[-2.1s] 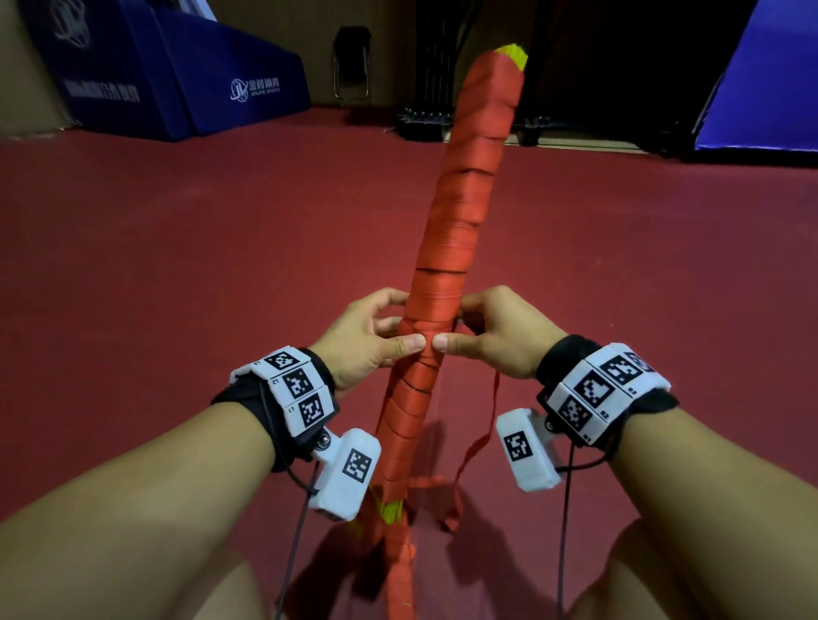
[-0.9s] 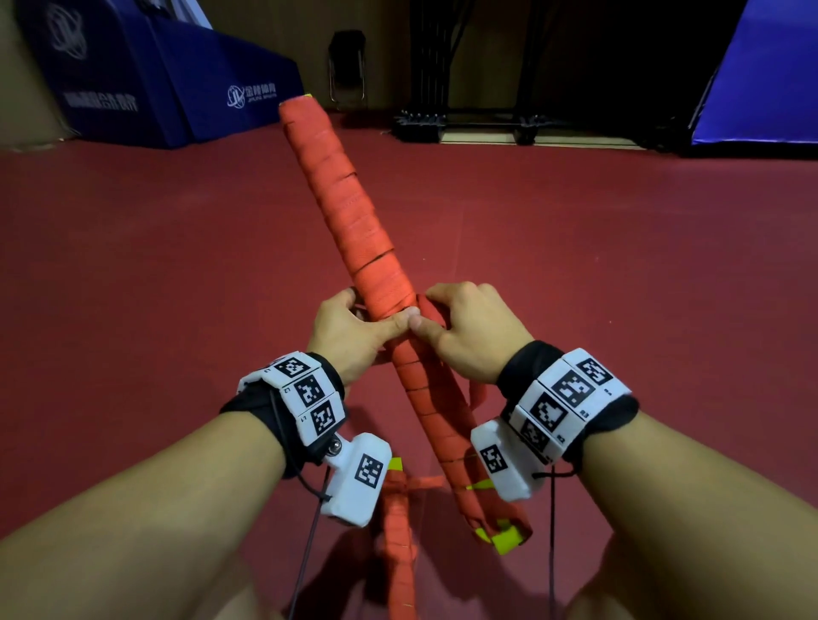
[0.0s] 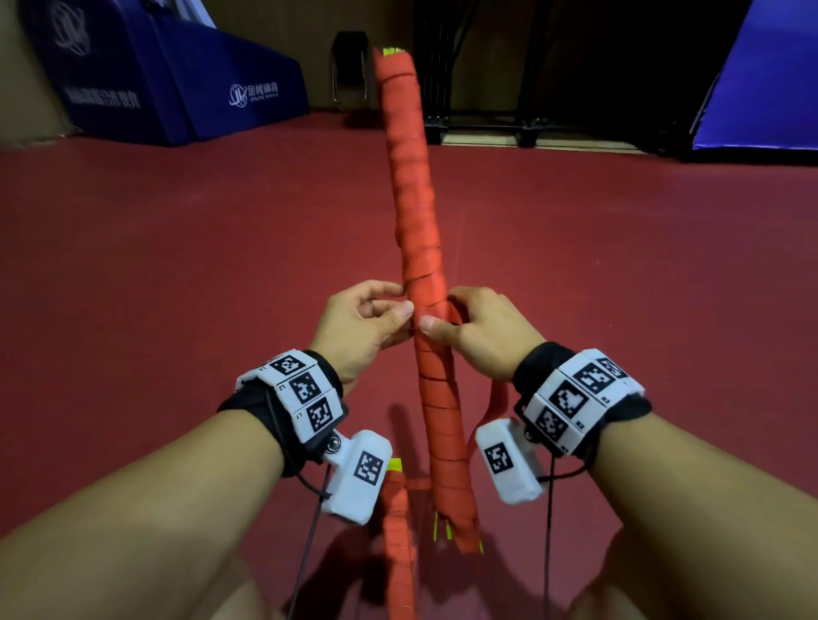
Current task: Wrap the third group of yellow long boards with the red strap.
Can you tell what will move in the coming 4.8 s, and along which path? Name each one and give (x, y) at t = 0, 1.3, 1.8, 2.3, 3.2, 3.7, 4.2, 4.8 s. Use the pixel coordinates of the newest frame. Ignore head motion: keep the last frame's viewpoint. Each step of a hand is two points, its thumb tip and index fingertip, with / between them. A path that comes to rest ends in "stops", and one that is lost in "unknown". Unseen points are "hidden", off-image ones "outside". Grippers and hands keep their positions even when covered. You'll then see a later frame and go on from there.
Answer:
thick bundle of yellow boards wrapped in red strap: (429, 313) (400, 316) (403, 312) (400, 309) (409, 314) (407, 319) (405, 307) (418, 292)
left hand: (408, 308)/(406, 294) (413, 301)/(406, 291) (404, 308)/(397, 295) (413, 309)/(392, 301) (416, 311)/(396, 293) (425, 327)/(400, 292) (422, 311)/(389, 284) (435, 322)/(400, 288)
right hand: (418, 317)/(436, 326) (395, 341)/(434, 330) (423, 319)/(434, 325) (399, 338)/(445, 344) (413, 333)/(441, 339) (425, 319)/(436, 324) (402, 336)/(441, 327) (404, 338)/(439, 327)

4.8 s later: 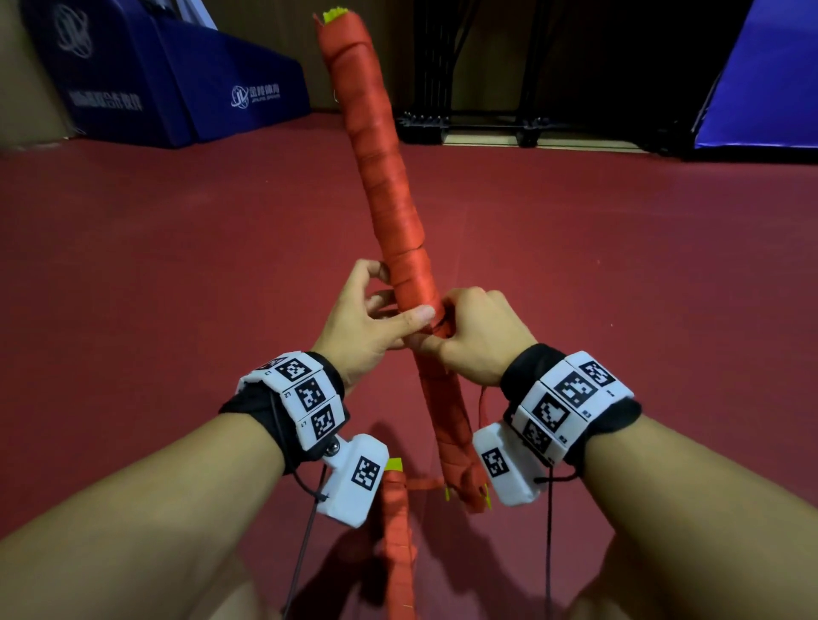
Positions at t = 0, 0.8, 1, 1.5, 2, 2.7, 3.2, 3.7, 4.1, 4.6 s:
thick bundle of yellow boards wrapped in red strap: (415, 291) (410, 288) (396, 292) (389, 289) (398, 286) (378, 292) (402, 291) (411, 307) (408, 305) (401, 301)
left hand: (433, 321)/(397, 288) (419, 317)/(398, 271) (418, 323)/(396, 281) (435, 314)/(391, 271) (413, 325)/(401, 285) (425, 319)/(389, 283) (422, 329)/(404, 285) (408, 322)/(403, 283) (430, 332)/(410, 288) (415, 294)/(397, 282)
right hand: (402, 337)/(437, 326) (408, 331)/(421, 311) (407, 330)/(443, 339) (385, 346)/(427, 333) (397, 329)/(437, 326) (378, 353)/(410, 322) (413, 329)/(427, 324) (417, 317)/(435, 330) (423, 321)/(443, 329) (392, 338)/(430, 324)

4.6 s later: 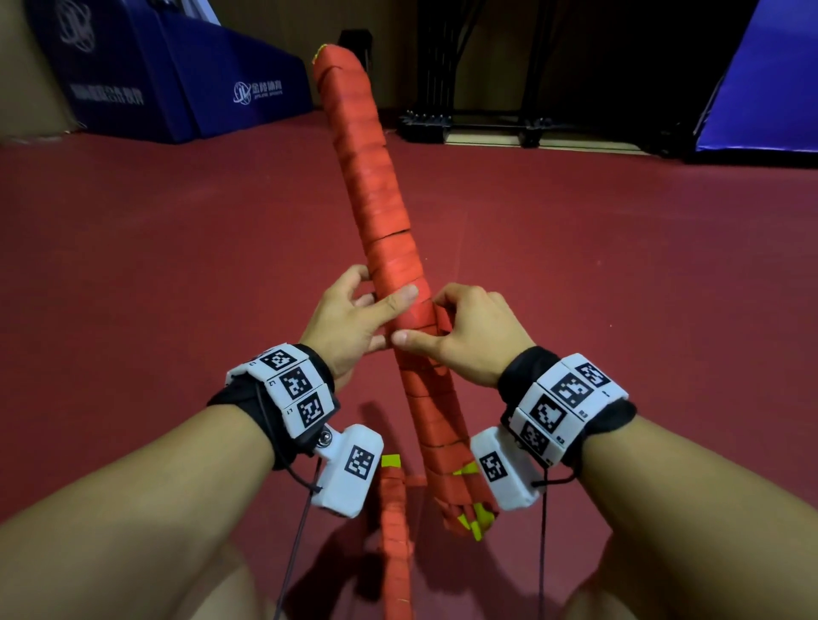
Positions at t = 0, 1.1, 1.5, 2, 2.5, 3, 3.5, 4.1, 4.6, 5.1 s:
thick bundle of yellow boards wrapped in red strap: (403, 297) (399, 283) (404, 286) (397, 288) (414, 301) (396, 291) (397, 293) (407, 313) (411, 318) (427, 325)
left hand: (416, 290)/(398, 278) (418, 299)/(398, 268) (413, 313)/(392, 272) (422, 318)/(405, 291) (415, 332)/(399, 293) (414, 334)/(391, 278) (418, 325)/(388, 284) (436, 312)/(399, 288) (422, 327)/(403, 284) (403, 282)/(422, 290)
right hand: (393, 334)/(430, 320) (402, 328)/(440, 337) (408, 320)/(436, 330) (413, 327)/(448, 330) (438, 302)/(457, 315) (429, 318)/(421, 324) (428, 328)/(419, 333) (417, 326)/(425, 333) (421, 325)/(440, 342) (407, 326)/(440, 355)

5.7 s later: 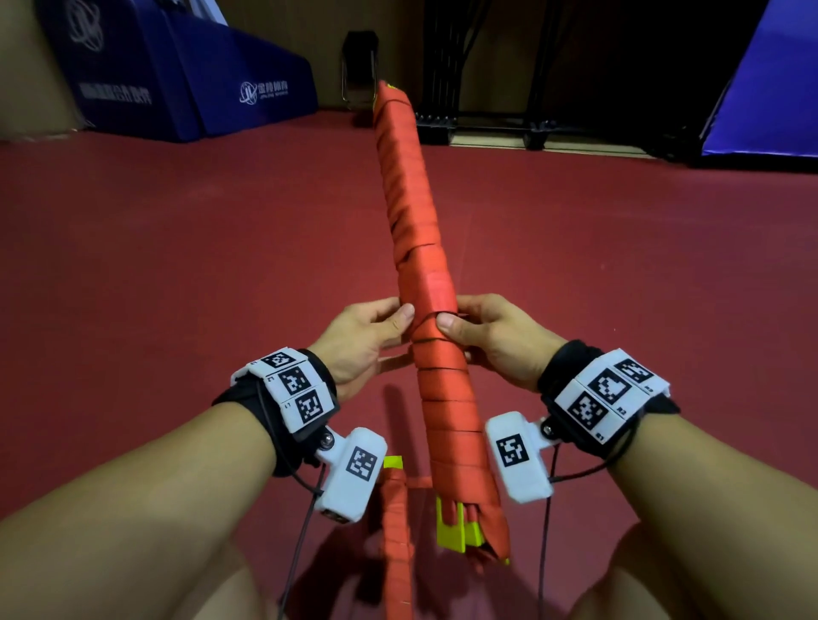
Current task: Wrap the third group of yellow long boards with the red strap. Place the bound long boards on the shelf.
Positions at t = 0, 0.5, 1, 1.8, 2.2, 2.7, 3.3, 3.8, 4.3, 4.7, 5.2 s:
thick bundle of yellow boards wrapped in red strap: (431, 304) (425, 306) (418, 327) (365, 420) (342, 500) (337, 558) (345, 579) (349, 558) (353, 535) stops
pair of red-wrapped yellow board stacks with loose strap end: (397, 556) (397, 556) (397, 556) (397, 556) (397, 556) (397, 556) (305, 556) (317, 528) (329, 516) (333, 504) (341, 519)
left hand: (418, 307)/(431, 309) (416, 320)/(423, 314) (417, 339)/(419, 326) (361, 437)/(368, 419) (337, 522)/(344, 497) (334, 567)/(338, 542) (346, 592)/(351, 570) (344, 571)/(343, 543) (354, 540)/(337, 523) (351, 538)/(341, 526) (346, 551)/(334, 542)
right hand: (432, 322)/(414, 318) (436, 333)/(424, 310) (446, 345)/(440, 305) (391, 421)/(407, 401) (384, 478)/(401, 466) (377, 532)/(396, 516) (372, 583)/(397, 505) (380, 546)/(408, 475) (374, 570)/(411, 500) (385, 555)/(416, 488) (385, 610)/(419, 532)

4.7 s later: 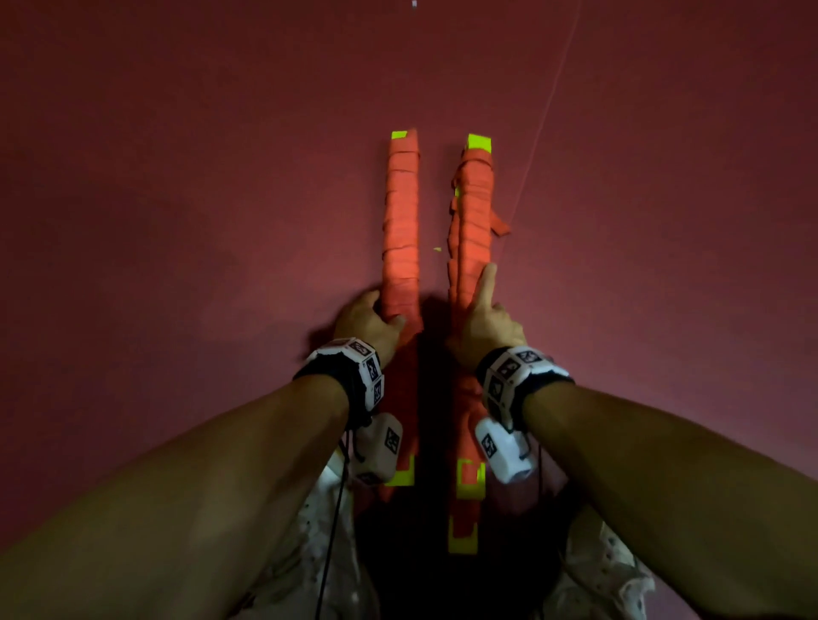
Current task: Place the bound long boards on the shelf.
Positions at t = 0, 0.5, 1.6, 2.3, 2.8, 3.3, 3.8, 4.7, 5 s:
thick bundle of yellow boards wrapped in red strap: (401, 307) (401, 308) (401, 309) (400, 311) (401, 309) (399, 310) (405, 332) (420, 311) (422, 297)
pair of red-wrapped yellow board stacks with loose strap end: (470, 332) (468, 326) (474, 287) (474, 319) (480, 322) (470, 339) (471, 349) (476, 313) (477, 301)
left hand: (404, 312)/(390, 294) (397, 323)/(382, 312) (417, 358)/(382, 317) (417, 356)/(379, 320) (417, 357)/(379, 323) (420, 368)/(375, 320) (423, 395)/(380, 358) (449, 364)/(395, 283) (451, 352)/(394, 303)
right hand: (444, 336)/(495, 268) (440, 389)/(492, 319) (460, 355)/(495, 295) (454, 383)/(496, 320) (458, 390)/(503, 330) (450, 416)/(491, 360) (441, 445)/(497, 398) (456, 392)/(497, 316) (456, 375)/(510, 301)

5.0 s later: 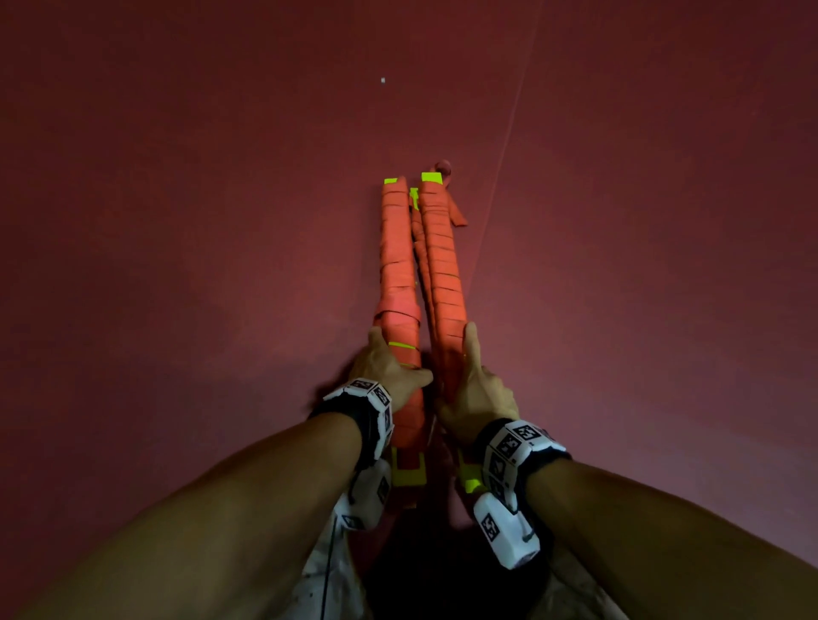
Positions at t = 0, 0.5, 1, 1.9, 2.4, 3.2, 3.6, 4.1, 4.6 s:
thick bundle of yellow boards wrapped in red strap: (400, 326) (406, 294) (435, 181) hidden hidden hidden hidden hidden hidden
pair of red-wrapped yellow board stacks with loose strap end: (447, 326) (454, 297) (497, 189) hidden hidden hidden hidden hidden hidden
left hand: (428, 373)/(376, 333) (444, 338)/(393, 299) (460, 230)/(431, 194) unknown
right hand: (434, 393)/(475, 323) (441, 360)/(491, 295) (483, 260)/(504, 187) unknown

